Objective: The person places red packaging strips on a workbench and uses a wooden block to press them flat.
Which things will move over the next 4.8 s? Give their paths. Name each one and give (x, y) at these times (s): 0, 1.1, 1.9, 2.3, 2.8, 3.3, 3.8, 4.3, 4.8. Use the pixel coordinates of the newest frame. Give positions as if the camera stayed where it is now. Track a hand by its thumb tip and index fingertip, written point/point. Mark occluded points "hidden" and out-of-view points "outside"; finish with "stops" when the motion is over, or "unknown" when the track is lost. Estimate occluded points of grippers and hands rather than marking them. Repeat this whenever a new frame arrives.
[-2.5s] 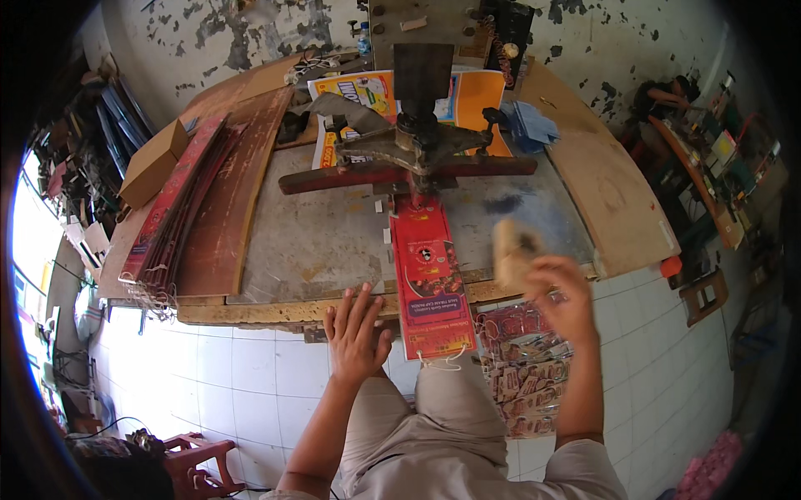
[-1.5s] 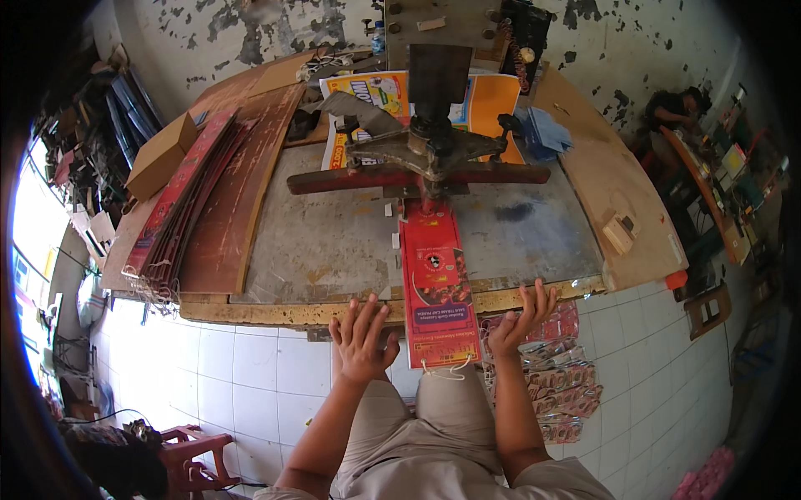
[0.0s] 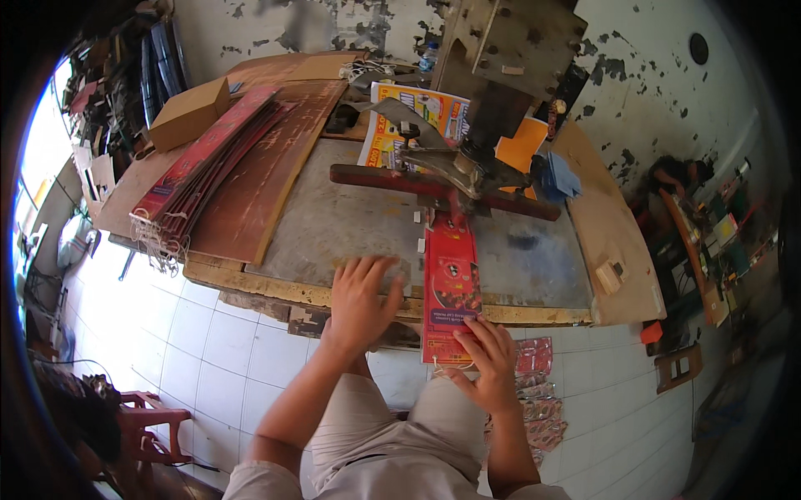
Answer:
red packaging strip with string: (451, 285) (461, 267) (457, 244) (452, 243) (451, 242) (455, 249) stops
left hand: (396, 283)/(393, 260) (435, 168)/(437, 158) (432, 161)/(430, 150) (403, 204)/(398, 189) (423, 298)/(424, 262) (425, 298)/(428, 267) unknown
right hand: (445, 370)/(461, 331) (455, 361)/(464, 325) (455, 330)/(460, 293) (453, 311)/(457, 278) (448, 305)/(450, 272) stops

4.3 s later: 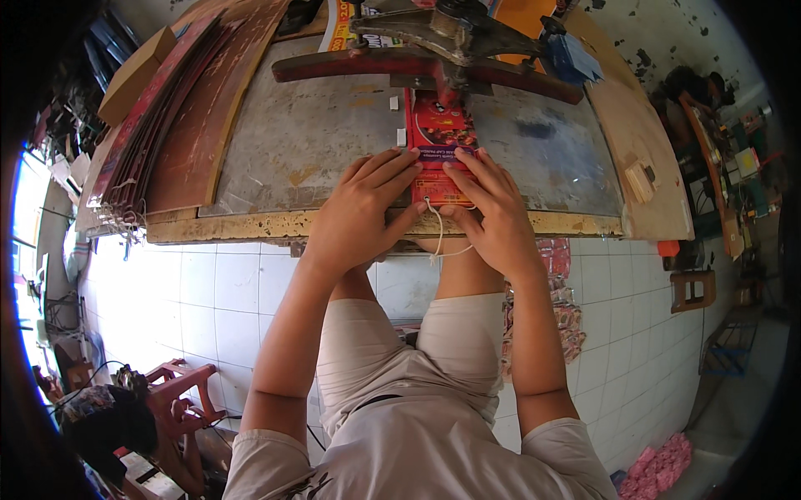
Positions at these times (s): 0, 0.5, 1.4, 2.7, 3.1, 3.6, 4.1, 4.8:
wooden block: (640, 181) (640, 181) (639, 178) (466, 196) (467, 193) (466, 192) (466, 192) (468, 201)
left hand: (418, 206)/(417, 165) (417, 206)/(418, 165) (232, 194)/(207, 168) (342, 180)/(328, 89) (420, 216)/(419, 154) (423, 137)/(413, 104) (415, 150)/(406, 115) (428, 209)/(437, 180)
right hand: (443, 212)/(449, 167) (444, 211)/(450, 169) (633, 189)/(641, 171) (450, 226)/(474, 131) (505, 181)/(514, 144) (502, 132)/(509, 115) (489, 145)/(496, 119) (491, 195)/(486, 173)

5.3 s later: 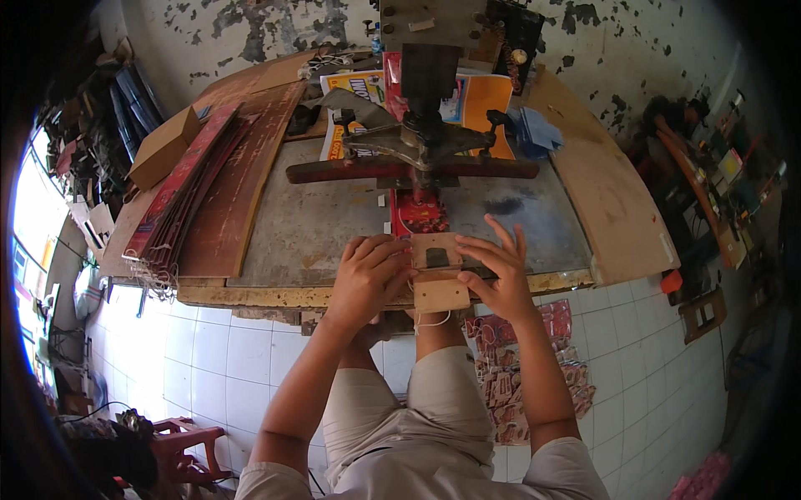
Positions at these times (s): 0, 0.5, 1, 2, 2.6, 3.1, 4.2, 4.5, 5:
wooden block: (439, 271) (439, 271) (439, 271) (455, 265) (463, 273) (422, 245) (415, 216) stops
red packaging strip with string: (419, 214) (419, 214) (419, 214) (419, 214) (419, 214) (410, 200) (408, 229) stops
left hand: (408, 273)/(410, 255) (410, 274)/(413, 257) (412, 273)/(413, 256) (402, 289)/(395, 254) (462, 307)/(451, 262) (463, 303)/(451, 269) (465, 304)/(447, 263) stops
right hand: (455, 276)/(459, 254) (454, 279)/(458, 256) (456, 277)/(457, 254) (461, 314)/(467, 280) (474, 330)/(480, 291) (437, 285)/(430, 255) (426, 243)/(422, 219) (427, 243)/(424, 220) (427, 241)/(429, 217)

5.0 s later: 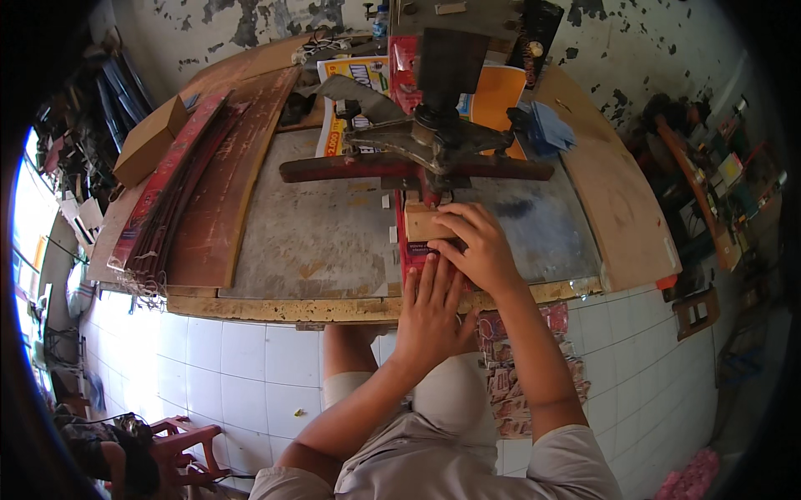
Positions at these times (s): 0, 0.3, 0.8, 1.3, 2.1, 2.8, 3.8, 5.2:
wooden block: (424, 222) (426, 225) (555, 255) (630, 233) (626, 233) (632, 239) stops
red packaging strip with string: (416, 249) (416, 249) (416, 249) (416, 249) (416, 249) (416, 249) (418, 253) (532, 295)
left hand: (474, 311)/(455, 268) (470, 310)/(459, 273) (331, 313)/(319, 294) (334, 320)/(315, 293) (329, 321)/(311, 299) (341, 321)/(324, 298) (346, 310)/(332, 286) (340, 313)/(326, 291)
right hand: (434, 246)/(437, 220) (435, 244)/(439, 221) (549, 304)/(559, 298) (629, 243)/(634, 240) (627, 247)/(632, 241) (502, 281)/(513, 256) (462, 317)/(450, 273) (674, 383)/(681, 364)

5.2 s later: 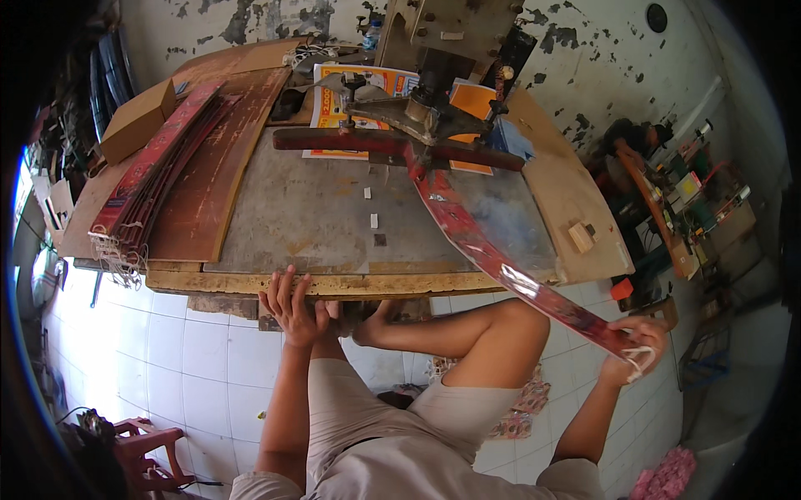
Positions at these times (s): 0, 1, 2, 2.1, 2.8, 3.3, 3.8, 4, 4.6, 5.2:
red packaging strip with string: (150, 152) (150, 152) (150, 152) (159, 149) (155, 145) (162, 155) (302, 322) (438, 327) (418, 314) (417, 314)
left hand: (316, 298)/(304, 275) (313, 297)/(298, 275) (125, 229)/(107, 207) (134, 228)/(119, 207) (95, 222)/(96, 213) (132, 253)/(132, 247) (361, 425)/(355, 424) (338, 368)/(331, 369) (385, 274)/(388, 244) (386, 276)/(388, 241)
right hand: (636, 342)/(639, 328) (563, 330)/(567, 322) (434, 387)/(432, 385) (439, 385)/(437, 384) (443, 372)/(443, 369) (347, 361)/(330, 346) (372, 367)/(354, 325) (515, 396)/(499, 353) (444, 376)/(456, 330) (430, 272)/(434, 243)

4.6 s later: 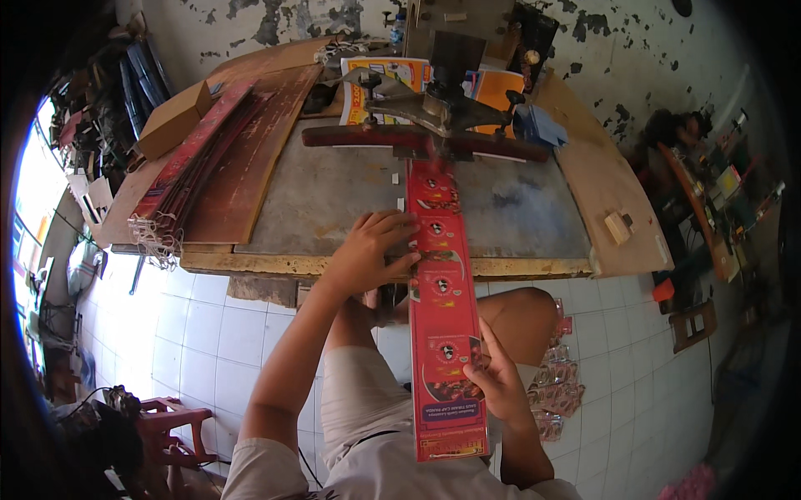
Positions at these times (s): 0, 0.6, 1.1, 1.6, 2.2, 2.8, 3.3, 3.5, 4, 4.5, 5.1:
wooden block: (618, 226) (618, 226) (618, 226) (618, 226) (618, 226) (617, 223) (504, 239) (453, 264) stops
left hand: (411, 259)/(415, 229) (412, 261)/(415, 226) (411, 263)/(414, 226) (412, 264)/(415, 227) (413, 263)/(415, 227) (396, 281)/(405, 254) (391, 286)/(397, 260) stops
right hand: (464, 365)/(482, 320) (458, 258)/(462, 229) (456, 257)/(461, 230) (458, 257)/(462, 229) (458, 257)/(462, 229) (615, 233)/(621, 215) (503, 284)/(506, 258) (455, 308)/(453, 281) (546, 216)/(544, 209) (510, 228)/(499, 212) (474, 253)/(459, 230)

